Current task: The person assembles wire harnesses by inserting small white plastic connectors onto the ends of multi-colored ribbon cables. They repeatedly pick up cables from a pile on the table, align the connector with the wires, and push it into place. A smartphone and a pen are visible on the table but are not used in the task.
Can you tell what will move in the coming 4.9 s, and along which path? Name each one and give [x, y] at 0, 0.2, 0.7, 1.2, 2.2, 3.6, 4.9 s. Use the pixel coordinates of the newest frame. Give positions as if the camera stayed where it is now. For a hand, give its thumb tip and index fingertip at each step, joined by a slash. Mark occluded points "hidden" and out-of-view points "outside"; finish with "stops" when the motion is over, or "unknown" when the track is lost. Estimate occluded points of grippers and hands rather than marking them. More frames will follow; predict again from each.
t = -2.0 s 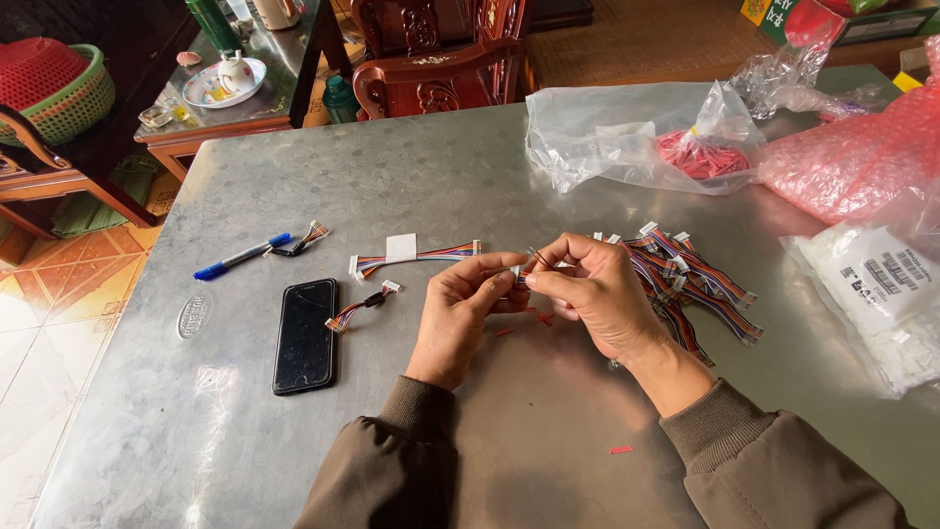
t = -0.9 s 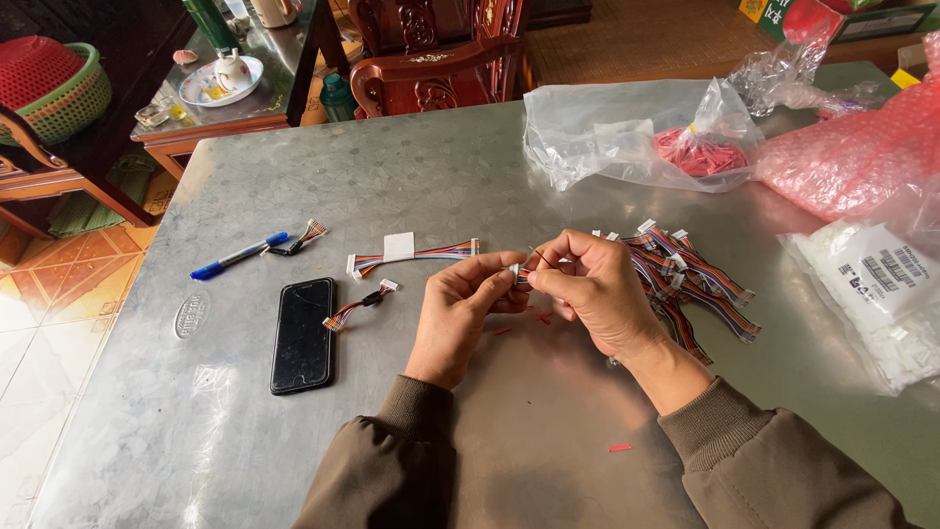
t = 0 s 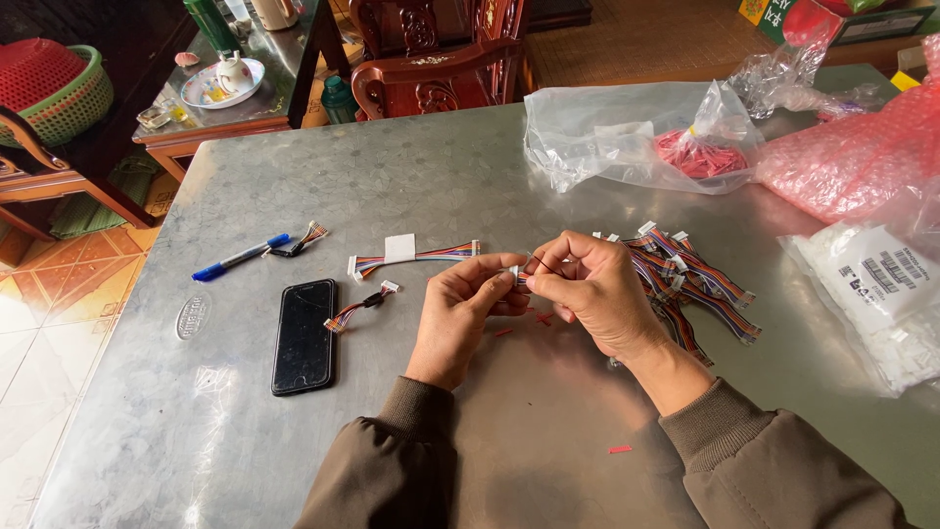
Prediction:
pile of multi-colored ribbon cables: [677, 291] [677, 291] [677, 291] [677, 291] [677, 291] [652, 298] [554, 278]
left hand: [510, 275]/[519, 261] [514, 274]/[525, 259] [513, 278]/[522, 260] [515, 279]/[524, 264] [515, 279]/[524, 264] [429, 250]/[445, 276] [479, 284]/[487, 273]
right hand: [528, 285]/[539, 282] [527, 283]/[539, 280] [535, 276]/[543, 274] [541, 292]/[542, 290] [534, 289]/[540, 285] [623, 313]/[647, 242] [554, 297]/[552, 256]

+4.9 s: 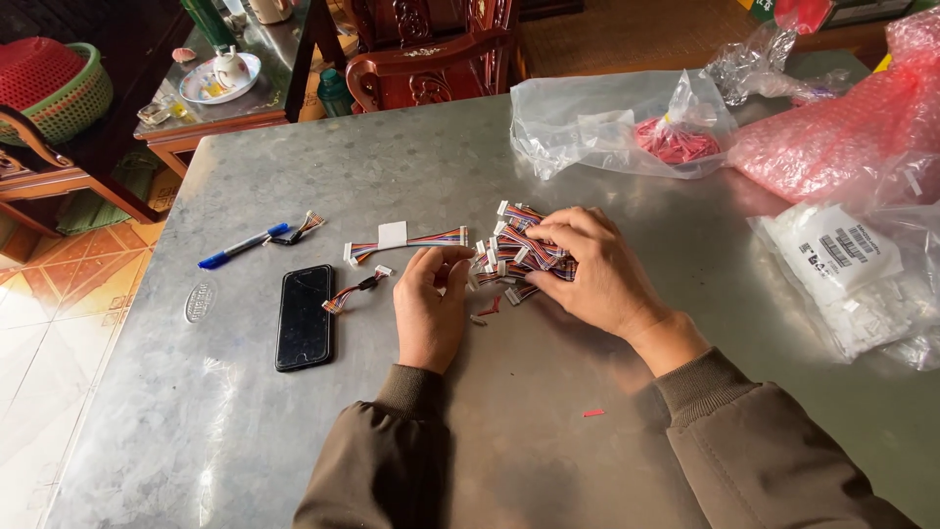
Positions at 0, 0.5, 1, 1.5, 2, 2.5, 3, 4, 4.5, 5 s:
pile of multi-colored ribbon cables: [529, 256] [529, 250] [531, 244] [529, 244] [532, 251] [501, 254] [488, 260] [510, 262] [485, 249] [489, 240]
left hand: [462, 264]/[470, 254] [489, 296]/[495, 273] [504, 276]/[498, 242] [495, 282]/[484, 248] [461, 285]/[477, 262] [473, 292]/[469, 238] [455, 278]/[463, 255] [462, 280]/[453, 258] [446, 263]/[455, 249] [492, 296]/[529, 273]
right hand: [533, 275]/[530, 236] [543, 268]/[541, 261] [525, 259]/[517, 256] [515, 290]/[516, 250] [547, 238]/[571, 207] [526, 268]/[523, 256] [475, 289]/[505, 209] [544, 307]/[565, 232] [546, 260]/[537, 218] [560, 255]/[526, 232]

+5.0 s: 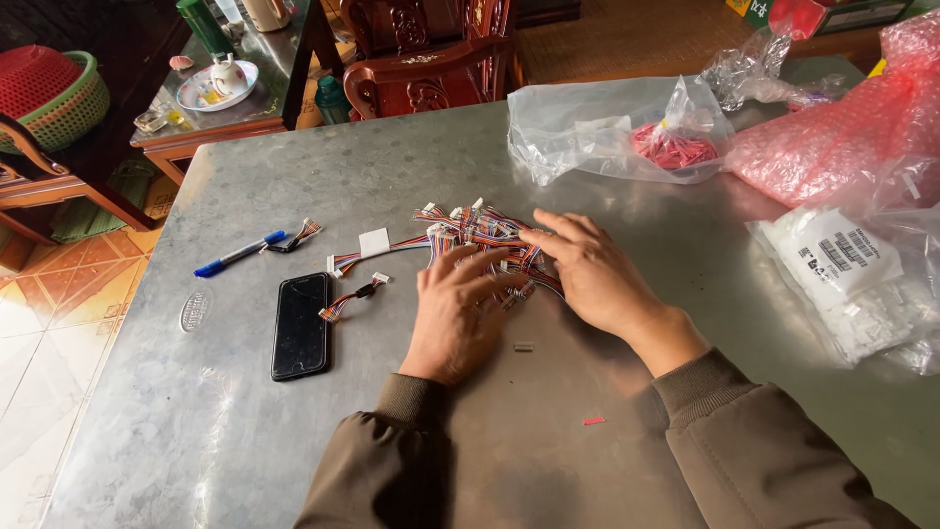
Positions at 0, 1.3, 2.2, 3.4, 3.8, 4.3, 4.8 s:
multi-colored ribbon cable: hidden [505, 270] [552, 247] [518, 257] stops
small white plastic connector: [523, 347] [523, 347] [525, 343] [482, 263] [487, 260] [489, 267] [493, 272]
left hand: [491, 303]/[528, 279] [497, 268]/[501, 263] [535, 353]/[521, 341] [485, 264]/[485, 251] [488, 265]/[491, 247] [489, 267]/[496, 256] [486, 267]/[496, 257]
right hand: [559, 261]/[525, 238] [501, 287]/[494, 260] [533, 233]/[541, 232] [510, 269]/[519, 266] [503, 276]/[513, 271] [503, 283]/[511, 276] [506, 271]/[511, 270]

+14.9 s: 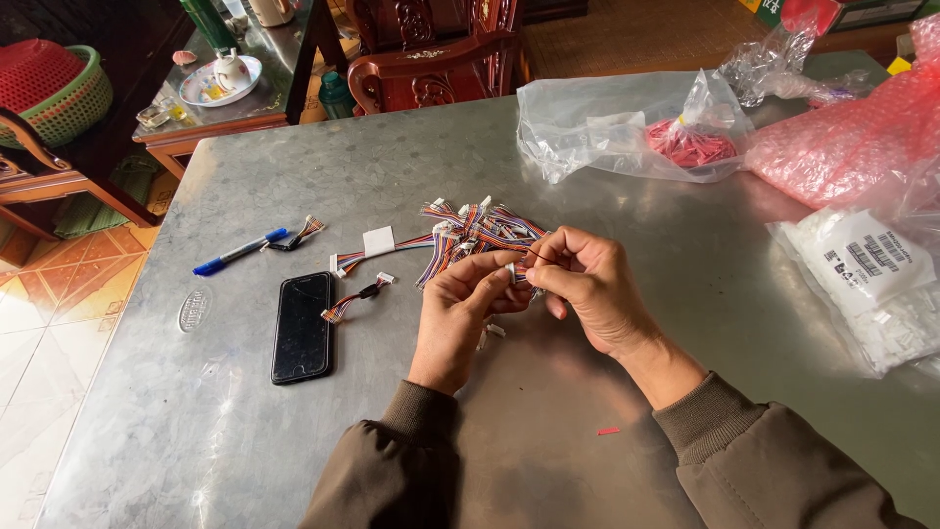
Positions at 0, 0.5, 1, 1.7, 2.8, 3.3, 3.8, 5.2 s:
multi-colored ribbon cable: [535, 269] [534, 270] [533, 273] [534, 277] [574, 263] [575, 268] hidden [631, 270]
small white plastic connector: [511, 272] [512, 273] [512, 272] [514, 274] [578, 259] hidden hidden hidden
left hand: [507, 269]/[516, 256] [508, 270]/[516, 254] [509, 271]/[518, 256] [511, 272]/[520, 257] [310, 349]/[268, 325] [295, 374]/[275, 328] [296, 376]/[266, 328] [489, 262]/[497, 266]
right hand: [528, 275]/[541, 276] [524, 279]/[538, 276] [526, 267]/[539, 266] [531, 279]/[540, 280] [600, 240]/[606, 236] [564, 277]/[564, 264] [557, 264]/[554, 257] [523, 247]/[528, 256]

